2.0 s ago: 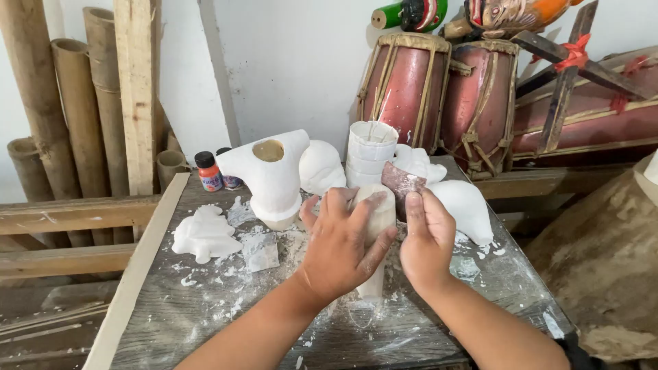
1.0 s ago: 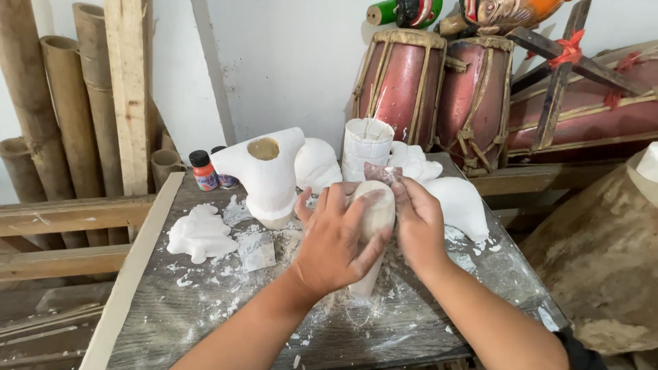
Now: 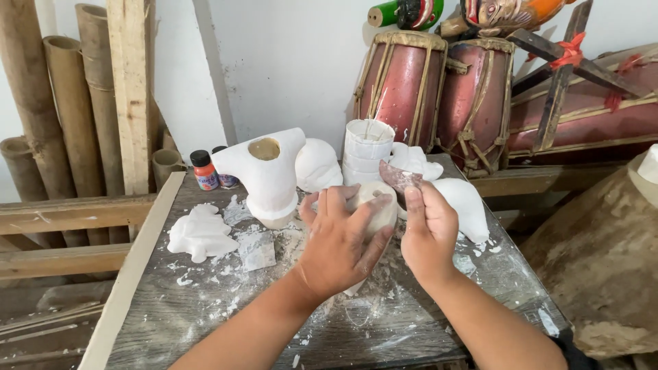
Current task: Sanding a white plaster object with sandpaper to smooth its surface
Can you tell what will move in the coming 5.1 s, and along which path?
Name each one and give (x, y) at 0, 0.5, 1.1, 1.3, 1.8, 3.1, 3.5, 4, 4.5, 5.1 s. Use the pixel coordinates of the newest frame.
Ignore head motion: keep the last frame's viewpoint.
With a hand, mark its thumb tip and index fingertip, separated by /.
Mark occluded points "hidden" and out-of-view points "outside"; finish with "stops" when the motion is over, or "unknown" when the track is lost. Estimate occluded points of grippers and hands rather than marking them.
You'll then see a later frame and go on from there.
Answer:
reddish-brown sandpaper piece: (399, 180) (386, 177) (389, 176) (393, 177) (406, 181) (385, 173) (395, 174) (385, 174) stops
left hand: (390, 235)/(388, 200) (388, 234)/(380, 203) (387, 231)/(378, 198) (388, 231)/(378, 202) (392, 235)/(383, 203) (383, 231)/(375, 199) (386, 232)/(381, 199) (383, 231)/(377, 195) stops
right hand: (410, 184)/(386, 194) (395, 184)/(378, 197) (396, 185)/(381, 201) (400, 181)/(378, 196) (419, 188)/(395, 194) (397, 189)/(383, 200) (407, 181)/(383, 195) (396, 185)/(384, 198) (396, 181)/(381, 189) (390, 186)/(378, 191)

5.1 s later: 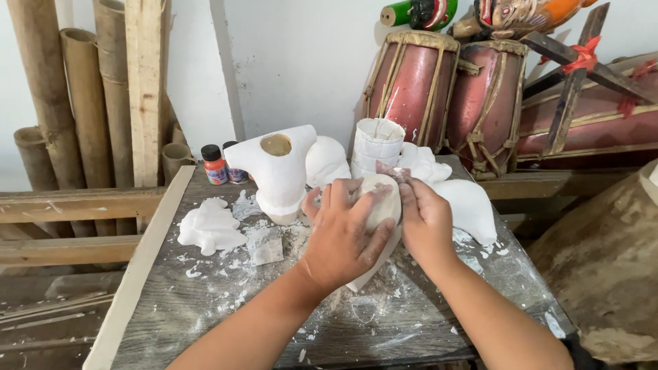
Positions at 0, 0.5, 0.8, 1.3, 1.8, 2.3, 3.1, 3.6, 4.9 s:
partly plastered pale wooden puppet torso: (379, 216) (380, 218) (388, 223) (389, 219) (387, 220) (389, 221) (389, 223) (391, 221) (386, 229)
reddish-brown sandpaper piece: (393, 173) (406, 172) (406, 176) (399, 173) (393, 173) (412, 176) (400, 174) (409, 173) (411, 177)
left hand: (391, 227)/(384, 194) (401, 232)/(383, 187) (407, 239)/(400, 193) (403, 233)/(397, 194) (402, 235)/(398, 194) (405, 235)/(402, 196) (405, 239)/(403, 199) (402, 235)/(403, 196) (403, 245)/(400, 201)
right hand: (401, 185)/(388, 189) (421, 180)/(406, 199) (416, 186)/(400, 206) (410, 178)/(394, 195) (404, 177)/(391, 197) (427, 188)/(411, 211) (412, 181)/(400, 203) (423, 183)/(410, 206) (430, 181)/(418, 209)

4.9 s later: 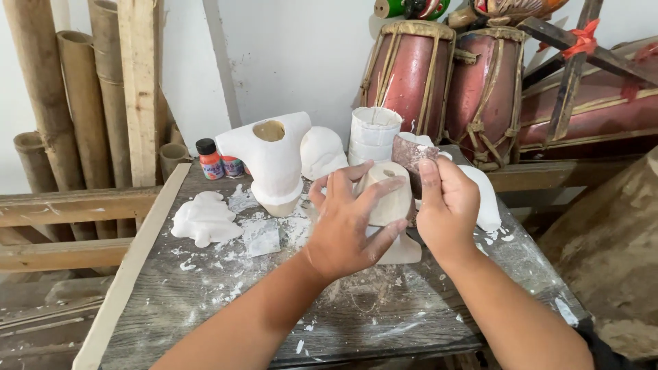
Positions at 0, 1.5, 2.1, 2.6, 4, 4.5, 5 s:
reddish-brown sandpaper piece: (412, 157) (401, 159) (405, 157) (399, 160) (396, 162) (411, 157) (407, 158)
right hand: (432, 160)/(420, 190) (412, 163)/(404, 187) (416, 157)/(402, 180) (411, 164)/(400, 185) (409, 168)/(404, 191) (429, 164)/(420, 194) (419, 154)/(409, 185)

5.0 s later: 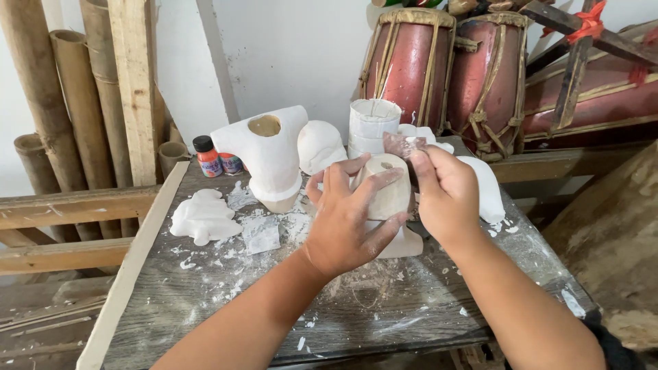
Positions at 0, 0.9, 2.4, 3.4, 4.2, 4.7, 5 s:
reddish-brown sandpaper piece: (403, 147) (408, 146) (409, 144) (398, 151) (413, 149) (384, 161) (380, 158)
left hand: (404, 220)/(397, 173) (402, 220)/(395, 174) (400, 208)/(366, 150) (396, 206)/(379, 158) (396, 211)/(364, 166) (397, 212)/(371, 158) (395, 210)/(369, 156)
right hand: (415, 143)/(406, 175) (423, 145)/(409, 173) (411, 144)/(404, 153) (405, 154)/(391, 159) (422, 142)/(413, 137) (391, 176)/(376, 178) (391, 176)/(373, 180)

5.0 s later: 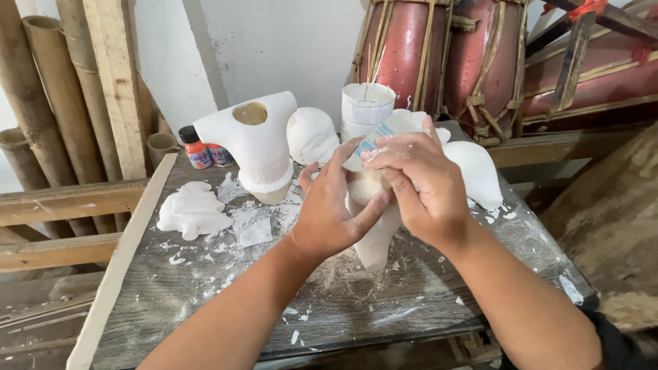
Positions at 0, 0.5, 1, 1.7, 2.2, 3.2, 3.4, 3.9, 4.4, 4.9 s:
reddish-brown sandpaper piece: (373, 144) (381, 139) (373, 143) (372, 148) (390, 134) (385, 136) (375, 147) (380, 140) (384, 142) (387, 135)
left hand: (390, 199)/(363, 143) (396, 199)/(367, 147) (391, 197)/(362, 143) (390, 199)/(365, 147) (393, 198)/(364, 146) (400, 201)/(370, 155) (395, 203)/(367, 152) (402, 210)/(371, 164) (409, 208)/(378, 160) (403, 211)/(373, 162)
right hand: (385, 163)/(366, 168) (395, 147)/(383, 151) (386, 154)/(371, 161) (385, 161)/(370, 167) (404, 136)/(392, 141) (397, 142)/(384, 146) (394, 159)/(378, 163) (395, 151)/(378, 156) (405, 144)/(394, 150) (399, 145)/(385, 149)

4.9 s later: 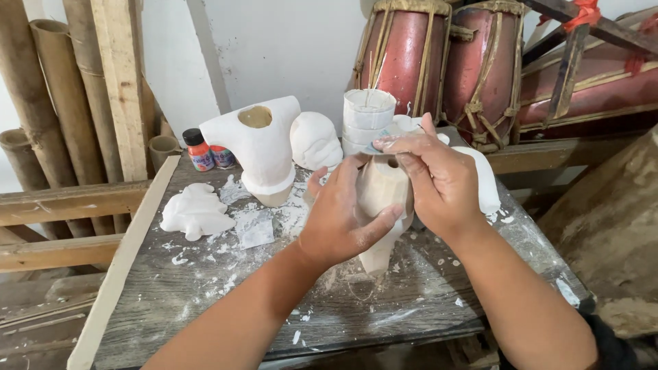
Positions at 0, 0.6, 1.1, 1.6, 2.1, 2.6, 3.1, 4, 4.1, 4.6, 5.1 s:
reddish-brown sandpaper piece: (388, 139) (381, 142) (370, 149) (375, 145) (383, 138) (379, 146) (386, 140) (391, 135) (393, 131) (403, 133) (398, 132)
left hand: (402, 213)/(373, 164) (398, 202)/(369, 158) (397, 202)/(366, 156) (397, 200)/(368, 153) (397, 199)/(369, 153) (394, 202)/(363, 156) (393, 202)/(366, 156) (395, 205)/(367, 154) stops
right hand: (400, 148)/(386, 152) (402, 147)/(390, 149) (393, 158)/(375, 164) (391, 155)/(374, 159) (404, 139)/(394, 140) (396, 151)/(382, 150) (398, 143)/(387, 145) (410, 138)/(401, 138) (412, 134)/(403, 136) (424, 131)/(410, 135) (414, 134)/(408, 135)

